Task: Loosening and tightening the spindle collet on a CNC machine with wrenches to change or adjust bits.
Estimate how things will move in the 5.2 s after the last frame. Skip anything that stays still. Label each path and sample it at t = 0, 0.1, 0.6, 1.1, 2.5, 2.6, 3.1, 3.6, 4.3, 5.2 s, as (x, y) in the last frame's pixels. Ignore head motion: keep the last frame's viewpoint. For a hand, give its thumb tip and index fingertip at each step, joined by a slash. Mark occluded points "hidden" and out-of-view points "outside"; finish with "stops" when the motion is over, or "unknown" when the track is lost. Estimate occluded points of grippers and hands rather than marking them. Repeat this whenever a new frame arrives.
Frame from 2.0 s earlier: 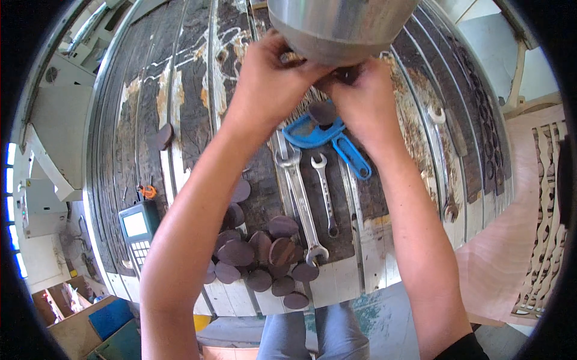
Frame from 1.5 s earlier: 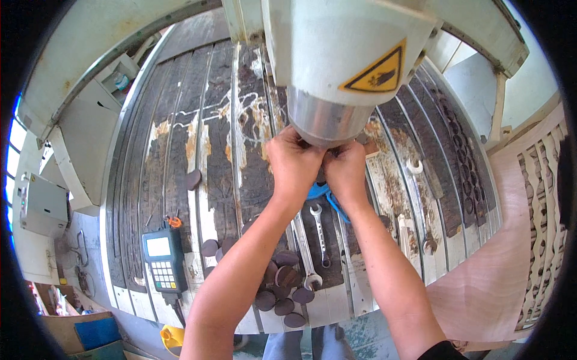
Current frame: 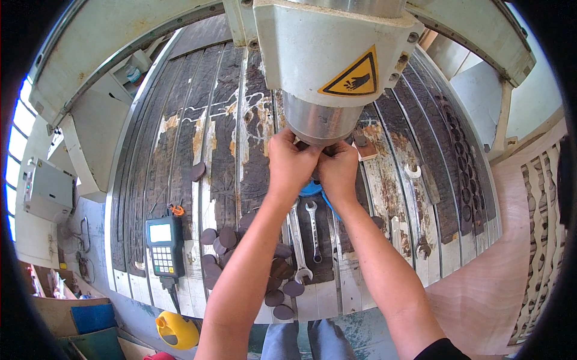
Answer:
dark brown wooden disc: (318, 171) (318, 171) (318, 171) (318, 171) (318, 171) (318, 171) (318, 171) (318, 171) (318, 171) (327, 144)
dark spindle collet nut with bit: hidden hidden hidden hidden hidden hidden hidden hidden (313, 142) (314, 125)
left hand: (321, 139)/(315, 133) (322, 138)/(314, 131) (322, 145)/(314, 132) (322, 142)/(314, 133) (328, 146)/(318, 125) (327, 144)/(318, 124) (324, 140)/(319, 124) (323, 140)/(321, 131) (320, 139)/(311, 134) (301, 134)/(300, 119)
right hand: (313, 146)/(313, 145) (311, 146)/(311, 145) (317, 153)/(315, 143) (319, 149)/(322, 135) (312, 146)/(318, 133) (312, 146)/(319, 132) (309, 147)/(317, 133) (313, 146)/(318, 135) (334, 167)/(332, 135) (334, 139)/(330, 136)

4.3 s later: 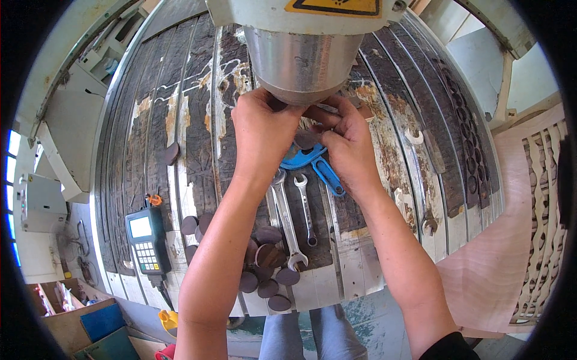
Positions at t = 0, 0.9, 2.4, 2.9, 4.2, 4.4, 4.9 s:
dark brown wooden disc: (307, 139) (313, 108) (310, 111) (314, 106) (316, 105) (335, 129) (366, 176)
dark spindle collet nut with bit: (296, 105) (296, 84) hidden hidden hidden (299, 91) (309, 102)
left hand: (304, 100)/(294, 96) (280, 96)/(279, 79) (256, 82)/(277, 78) (249, 75)/(276, 78) (252, 76)/(275, 74) (267, 82)/(280, 70) (246, 93)/(271, 90)
right hand: (324, 133)/(319, 96) (321, 101)/(316, 97) (321, 83)/(313, 87) (327, 82)/(317, 86) (332, 74)/(324, 80) (319, 114)/(325, 88) (297, 109)/(303, 92)

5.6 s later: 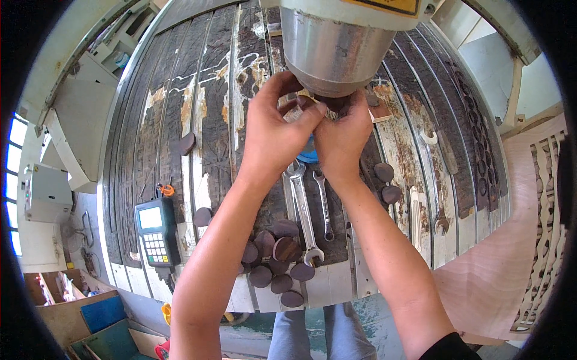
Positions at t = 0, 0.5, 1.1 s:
left hand: (321, 101)/(304, 78) (330, 99)/(327, 90) (326, 105)/(325, 98)
right hand: (312, 100)/(331, 89) (322, 104)/(329, 91) (319, 115)/(323, 94)

